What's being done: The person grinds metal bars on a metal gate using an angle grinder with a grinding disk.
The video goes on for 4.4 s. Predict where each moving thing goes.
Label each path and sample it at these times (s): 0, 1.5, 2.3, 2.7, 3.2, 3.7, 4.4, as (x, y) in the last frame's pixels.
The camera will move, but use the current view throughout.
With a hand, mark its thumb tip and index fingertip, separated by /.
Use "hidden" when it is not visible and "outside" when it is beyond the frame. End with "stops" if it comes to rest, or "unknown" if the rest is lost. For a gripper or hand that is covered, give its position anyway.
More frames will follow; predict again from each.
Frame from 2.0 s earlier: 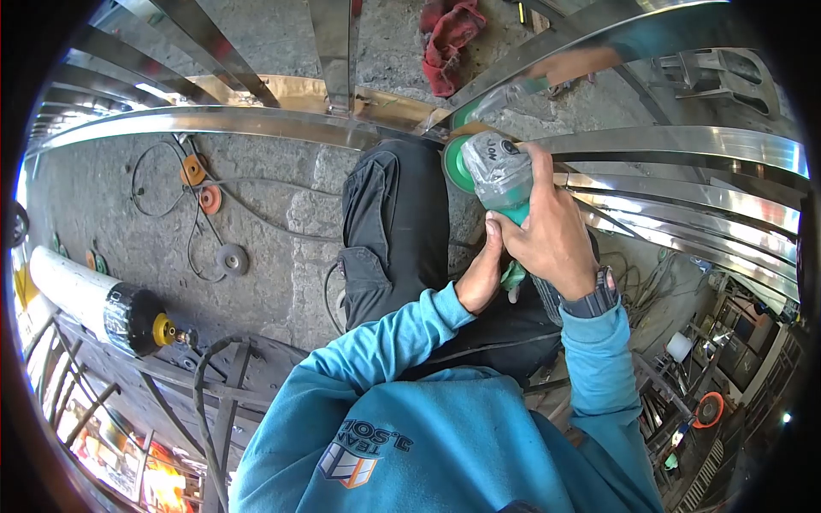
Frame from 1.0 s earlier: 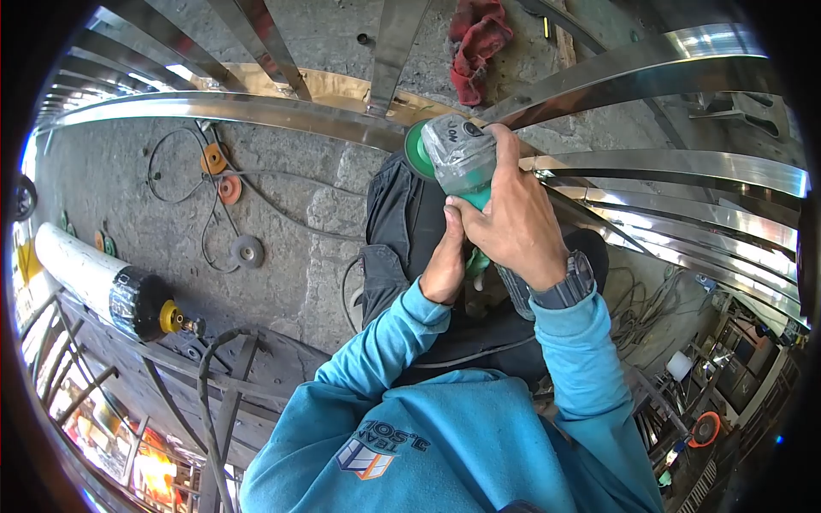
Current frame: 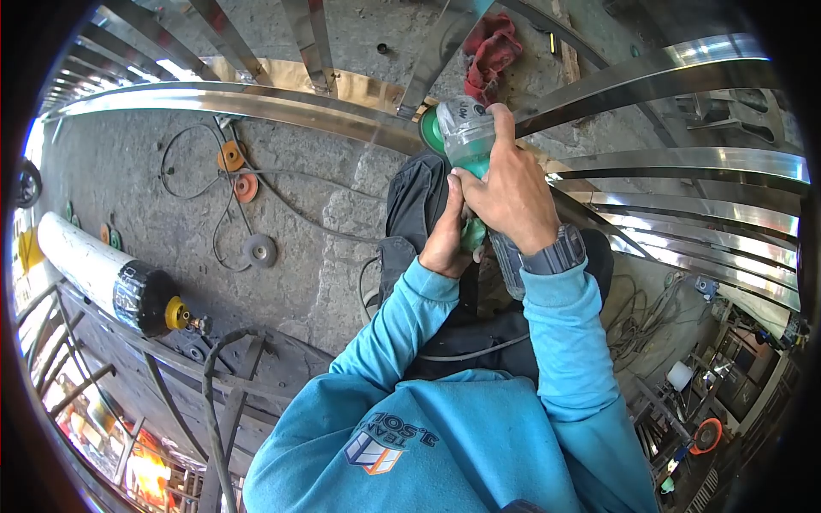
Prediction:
green and grey angle grinder: (478, 169) (401, 156) (361, 236) (325, 226) (305, 175) (314, 141) (299, 154)
green polishing compound block: (472, 235) (408, 224) hidden hidden hidden hidden hidden
left hand: (441, 173)/(494, 187) (366, 168)/(427, 177) (387, 322)/(386, 289) (300, 255)/(351, 236) (288, 198)/(337, 184) (315, 175)/(363, 161) (302, 196)/(350, 177)
right hand: (465, 174)/(499, 110) (384, 165)/(413, 89) (341, 248)/(383, 167) (320, 247)/(344, 165) (305, 196)/(325, 118) (311, 154)/(336, 89) (294, 172)/(315, 108)

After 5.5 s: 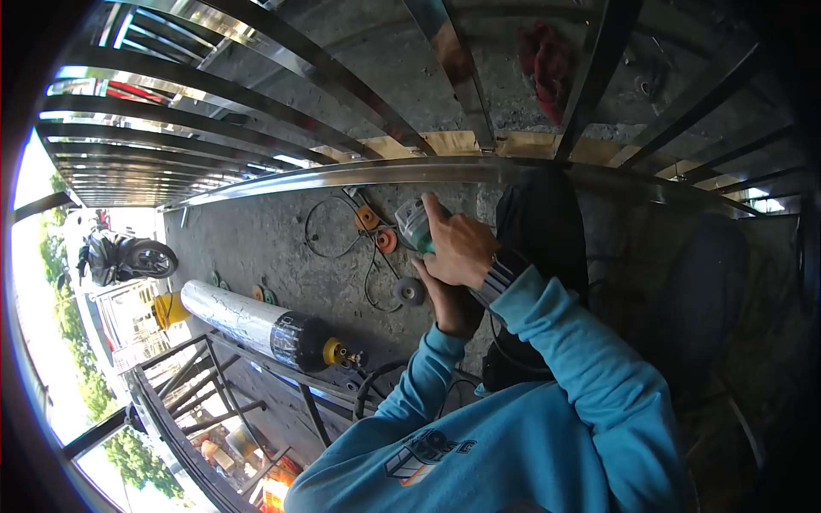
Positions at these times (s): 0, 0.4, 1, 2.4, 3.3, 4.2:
green and grey angle grinder: (426, 237) (398, 240) (371, 229) (370, 194) (403, 246) (409, 230)
green polishing compound block: hidden hidden hidden hidden (333, 273) (366, 276)
left hand: (418, 258)/(465, 238) (515, 336)/(427, 290) (497, 332)/(425, 325) (371, 307)/(367, 288) (336, 283)/(323, 270) (367, 285)/(347, 267)
right hand: (429, 253)/(434, 190) (394, 258)/(402, 173) (352, 246)/(354, 172) (349, 202)/(352, 142) (397, 267)/(374, 198) (406, 248)/(385, 181)

